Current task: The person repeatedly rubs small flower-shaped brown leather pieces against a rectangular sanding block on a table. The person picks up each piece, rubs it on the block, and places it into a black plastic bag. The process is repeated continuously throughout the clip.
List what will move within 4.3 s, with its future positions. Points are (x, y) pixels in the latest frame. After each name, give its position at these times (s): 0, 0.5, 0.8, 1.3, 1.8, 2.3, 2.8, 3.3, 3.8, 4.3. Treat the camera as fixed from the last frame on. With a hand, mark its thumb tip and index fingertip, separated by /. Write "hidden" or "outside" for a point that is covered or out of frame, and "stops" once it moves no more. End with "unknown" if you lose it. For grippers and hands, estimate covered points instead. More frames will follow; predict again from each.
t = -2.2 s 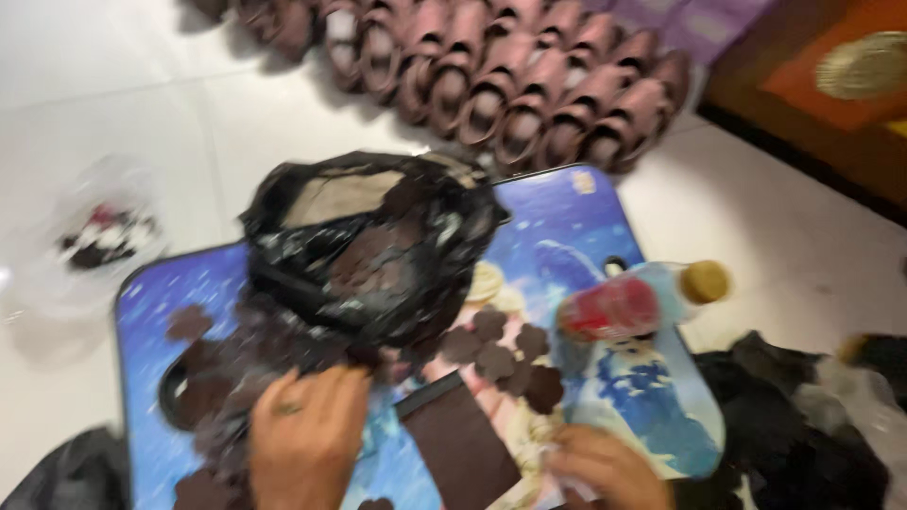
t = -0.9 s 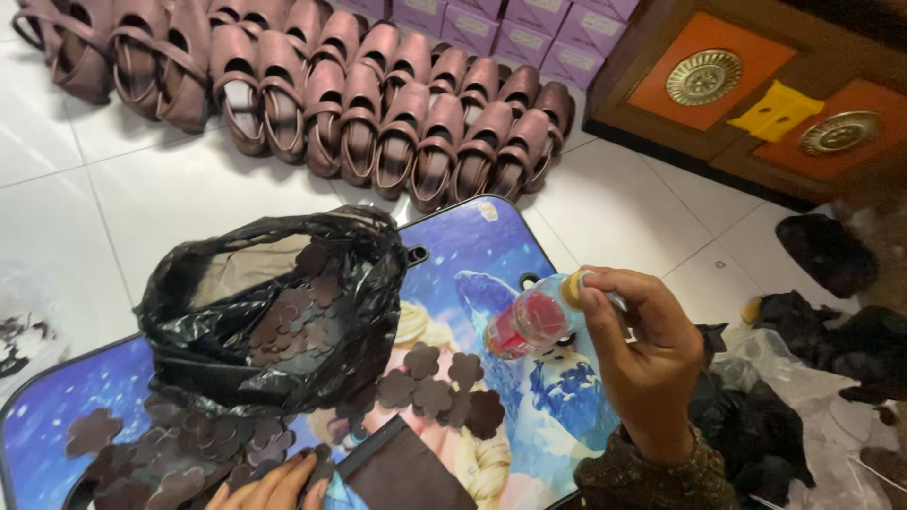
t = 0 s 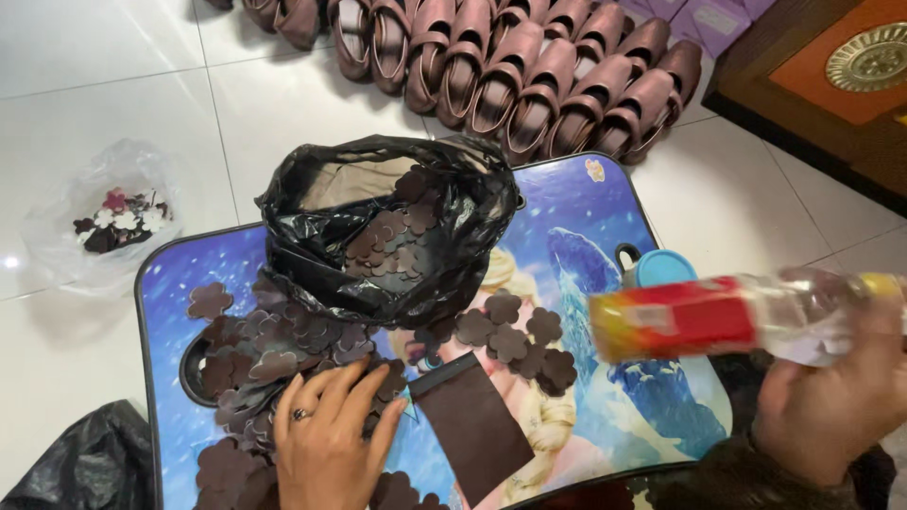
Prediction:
plastic bottle with red label and yellow cap: (744, 317) (692, 368) (664, 294) (658, 289) stops
small white wiping cloth: (819, 344) (792, 330) (772, 319) (780, 289) (486, 406) (478, 402) (471, 398) (464, 394) (482, 410) (483, 416)
brown leather flower piece: (385, 382) (379, 381) (469, 419) (465, 409) (465, 409) (470, 413) stops
left hand: (398, 403)/(378, 368) (392, 400)/(370, 357) (472, 435)/(459, 386) outside/(437, 504) (461, 504)/(455, 470) (475, 477)/(462, 438) (488, 477)/(468, 449) (485, 475)/(469, 437) (487, 473)/(474, 431) (483, 472)/(473, 431)
right hand: (866, 310)/(829, 318) (794, 337)/(766, 320) (741, 296)/(776, 277) (761, 338)/(757, 304) (490, 415)/(481, 391) (482, 428)/(456, 412) (465, 407)/(454, 395) (474, 404)/(469, 387) (492, 419)/(486, 402) (493, 424)/(490, 411)

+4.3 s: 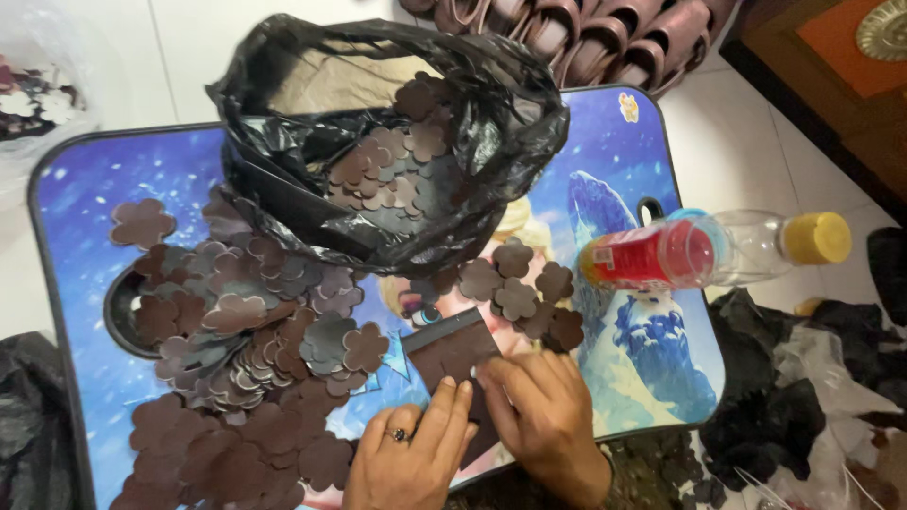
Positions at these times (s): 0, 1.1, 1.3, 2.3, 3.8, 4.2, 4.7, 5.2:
small white wiping cloth: (476, 371) (495, 353) (476, 367) (494, 364) (474, 360) (464, 361) (469, 368) (478, 350)
left hand: (467, 425)/(459, 384) (467, 426)/(462, 375) (437, 389)/(444, 356) (443, 378)/(443, 343) (483, 445)/(461, 396) (481, 437)/(461, 400) (475, 440)/(461, 404) (481, 444)/(469, 393)
right hand: (486, 380)/(485, 367) (500, 360)/(501, 350) (482, 378)/(483, 363) (482, 375)/(480, 367) (482, 363)/(483, 350) (478, 366)/(475, 352) (474, 374)/(468, 359) (491, 366)/(488, 351)

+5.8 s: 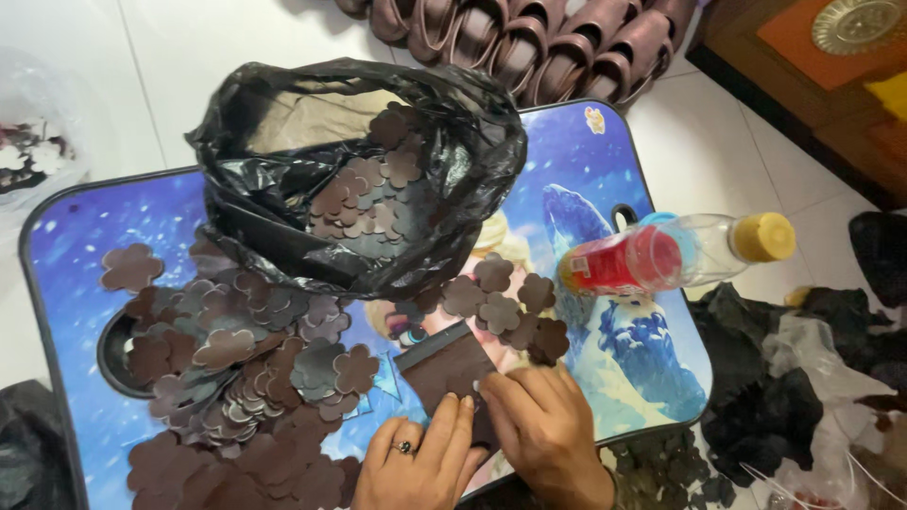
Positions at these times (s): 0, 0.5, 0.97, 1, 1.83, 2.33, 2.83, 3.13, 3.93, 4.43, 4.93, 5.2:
plastic bottle with red label and yellow cap: (673, 255) (673, 255) (673, 255) (673, 255) (673, 255) (681, 257) (654, 334) (712, 267) (681, 241) stops
small white wiping cloth: (480, 385) (472, 363) (468, 383) (468, 381) (812, 290) (747, 301) (725, 333) (860, 312) (446, 370) (466, 386) (467, 394) (460, 380)
dark brown rectangular sanding block: (453, 390) (450, 389) (451, 390) (451, 391) (435, 381) (433, 386) (431, 391) (429, 394) (448, 392) stops
brown leather flower piece: (465, 385) (461, 385) (457, 388) (457, 388) (448, 370) (435, 371) (420, 372) (410, 372) (439, 382) (446, 385) stops
left hand: (476, 449)/(461, 402) (472, 446)/(460, 402) (469, 446)/(459, 404) (468, 445)/(459, 404) (439, 397)/(425, 371) unknown
right hand: (487, 393)/(487, 379) (480, 374)/(479, 361) (482, 384)/(480, 370) (481, 385)/(480, 370) (798, 300)/(830, 281) (691, 264)/(758, 224) (776, 282)/(740, 270) (804, 278)/(851, 258) (461, 381)/(456, 357) (484, 408)/(468, 375) (484, 412)/(470, 388) (474, 400)/(468, 378)

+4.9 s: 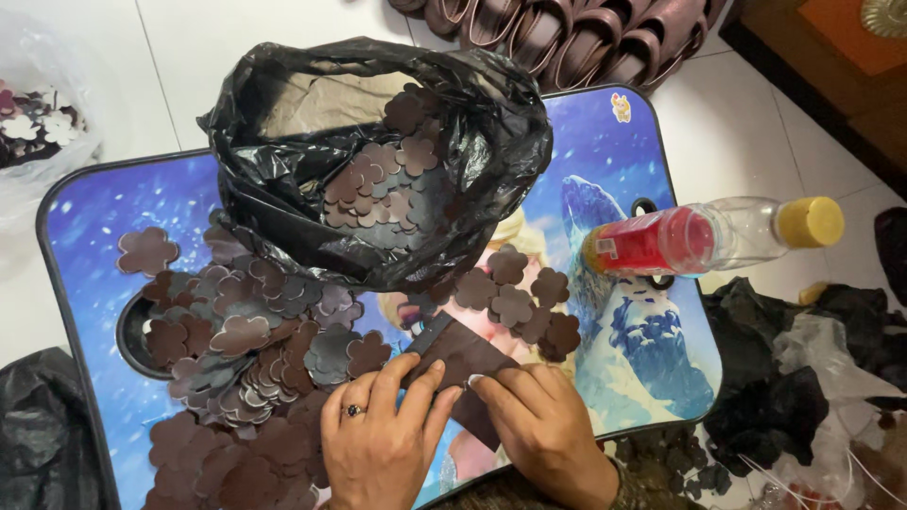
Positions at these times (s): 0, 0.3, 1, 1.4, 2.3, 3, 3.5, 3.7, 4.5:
small white wiping cloth: (475, 381) (468, 367) (465, 388) (477, 384) (482, 411) (495, 373) (524, 366) (526, 377) (558, 391)
dark brown rectangular sanding block: (468, 378) (461, 378) (460, 377) (463, 376) (463, 375) (462, 376) (467, 376) (471, 378) (502, 377)
brown leather flower piece: (456, 374) (455, 376) (458, 376) (461, 376) (460, 374) (460, 374) (451, 367) (449, 376) (516, 308)
left hand: (452, 389)/(436, 363) (435, 388)/(435, 364) (435, 389)/(437, 363) (440, 388)/(437, 364) (446, 389)/(437, 365) (445, 389)/(437, 366) (445, 388)/(429, 348) (441, 392)/(436, 374) (489, 339)/(481, 293)
right hand: (490, 399)/(478, 375) (481, 387)/(476, 366) (479, 409)/(468, 385) (487, 402)/(477, 383) (471, 389)/(472, 380) (478, 368)/(478, 358) (514, 357)/(513, 348) (516, 371)/(521, 361) (543, 381)/(554, 373)

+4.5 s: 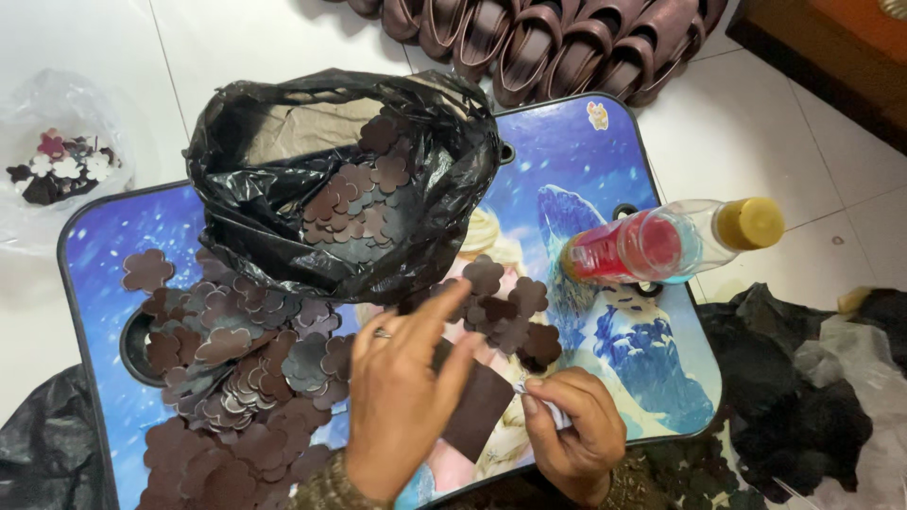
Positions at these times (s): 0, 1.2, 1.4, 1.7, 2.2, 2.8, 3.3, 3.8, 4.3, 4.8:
plastic bottle with red label and yellow cap: (669, 242) (666, 243) (666, 243) (661, 242) (634, 297) (658, 264) (656, 233) stops
small white wiping cloth: (544, 401) (806, 278) (797, 287) (757, 271) (745, 293) (790, 283) (795, 258) (418, 374) (432, 368) (442, 383)
dark brown rectangular sanding block: (466, 401) (466, 401) (466, 401) (463, 380) (459, 387) (483, 398) (452, 391) (387, 389) (378, 390) (375, 393)
left hand: (466, 348)/(457, 302) (401, 351)/(386, 327) (409, 361)/(396, 331) (413, 375)/(400, 338) (414, 385)/(405, 337) (417, 393)/(414, 356) (416, 397)/(403, 386) (426, 389)/(408, 382) (429, 390)/(414, 375) (430, 388)/(417, 371)
right hand: (531, 391)/(539, 383) (757, 234)/(789, 208) (742, 234)/(767, 206) (700, 249)/(761, 208) (788, 247)/(772, 235) (790, 253)/(804, 229) (769, 250)/(786, 225) (443, 379)/(423, 361) (456, 377)/(442, 358) (464, 394)/(448, 374)

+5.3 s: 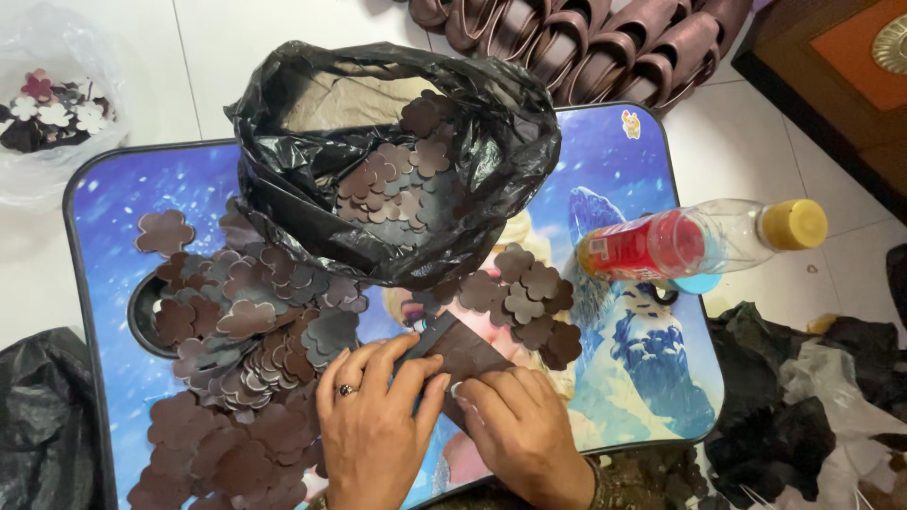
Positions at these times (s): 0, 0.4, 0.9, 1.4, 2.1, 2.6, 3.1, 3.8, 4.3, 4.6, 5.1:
small white wiping cloth: (458, 390) (482, 361) (463, 394) (478, 365) (506, 381) (479, 381) (468, 400) (473, 385) (466, 390) (482, 400) (526, 362)
brown leather flower piece: (451, 373) (455, 366) (454, 368) (465, 362) (464, 379) (460, 368) (457, 370) (460, 370) (460, 368) (462, 361) (479, 382)
left hand: (443, 376)/(430, 362) (443, 378)/(433, 359) (442, 376)/(435, 359) (443, 382)/(460, 338) (463, 382)/(437, 377) (438, 368)/(444, 343) (439, 367)/(445, 346) (451, 372)/(446, 348) (451, 371)/(446, 347) (451, 372)/(448, 336) (460, 394)/(461, 376)
right hand: (474, 391)/(470, 377) (476, 376)/(475, 358) (467, 402)/(463, 383) (484, 371)/(483, 354) (503, 382)/(502, 365) (476, 384)/(475, 367) (465, 401)/(460, 380) (478, 390)/(479, 373) (476, 388)/(476, 375) (477, 380)/(480, 364) (513, 356)/(517, 343)

